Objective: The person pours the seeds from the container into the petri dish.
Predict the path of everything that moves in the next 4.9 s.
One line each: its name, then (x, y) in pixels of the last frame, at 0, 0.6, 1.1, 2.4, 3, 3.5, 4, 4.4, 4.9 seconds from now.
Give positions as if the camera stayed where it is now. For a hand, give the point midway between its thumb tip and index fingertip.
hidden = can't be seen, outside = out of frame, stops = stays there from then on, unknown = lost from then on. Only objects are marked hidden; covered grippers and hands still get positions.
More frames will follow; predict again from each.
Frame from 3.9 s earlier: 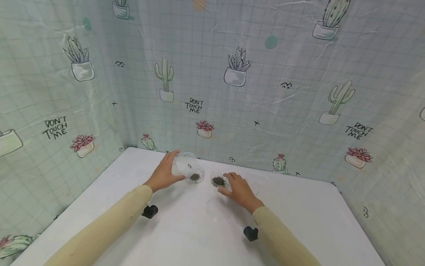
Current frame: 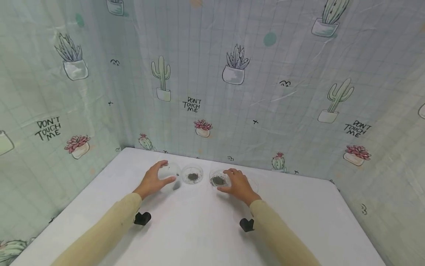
right hand: (220, 181) (216, 178) (215, 178) (232, 177) (239, 179) (246, 182) (249, 186) stops

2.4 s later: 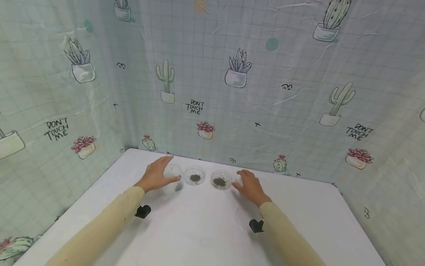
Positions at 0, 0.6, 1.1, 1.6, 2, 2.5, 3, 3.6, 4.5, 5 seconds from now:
clear plastic seed container: (172, 184) (172, 184) (172, 184) (172, 184) (172, 184) (171, 181) (170, 181) (174, 171) (192, 167) (197, 167)
left hand: (174, 167) (179, 162) (185, 162) (177, 166) (171, 170) (167, 173) (166, 175) (170, 169) (187, 163) (193, 163)
right hand: (234, 178) (241, 181) (248, 184) (251, 188) (252, 188) (252, 188) (250, 188) stops

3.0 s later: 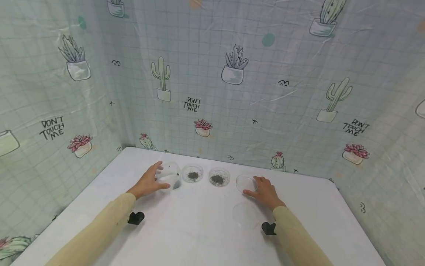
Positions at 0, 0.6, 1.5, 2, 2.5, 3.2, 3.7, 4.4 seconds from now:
clear plastic seed container: (168, 179) (172, 170) (190, 165) (194, 165) (199, 164) (205, 163) (209, 163) (216, 164)
left hand: (163, 173) (167, 167) (185, 161) (190, 161) (195, 160) (201, 160) (205, 160) (212, 161)

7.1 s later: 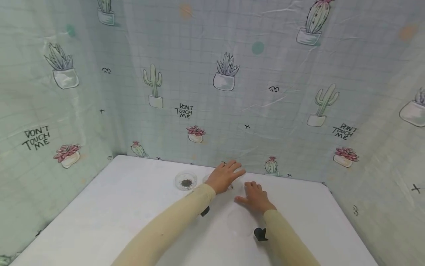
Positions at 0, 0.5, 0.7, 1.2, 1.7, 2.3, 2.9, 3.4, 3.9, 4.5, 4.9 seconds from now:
clear plastic seed container: (233, 180) (234, 179) (234, 179) (228, 177) (219, 175) (211, 172) (196, 170) (189, 170) (182, 174) (176, 181) (171, 186)
left hand: (237, 177) (240, 177) (238, 176) (226, 175) (221, 174) (210, 171) (194, 169) (185, 170) (178, 172) (170, 179) (167, 183)
right hand: (239, 192) (238, 191) (239, 191) (238, 192) (239, 192) (247, 190) (244, 192) (245, 196) (242, 202) (235, 218) (234, 222)

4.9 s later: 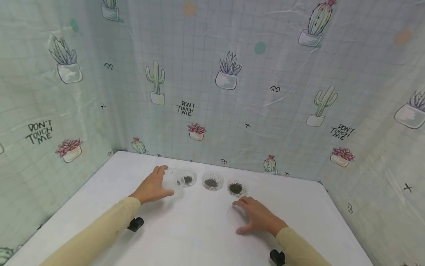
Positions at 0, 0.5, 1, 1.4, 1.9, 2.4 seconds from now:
clear plastic seed container: (173, 182) (169, 187) (167, 191) stops
clear petri dish lid: (239, 218) (241, 209) (242, 197) (240, 189) (238, 186) (237, 185)
left hand: (169, 180) (165, 183) stops
right hand: (233, 218) (237, 208) (238, 197) (236, 191) (234, 187) (233, 185)

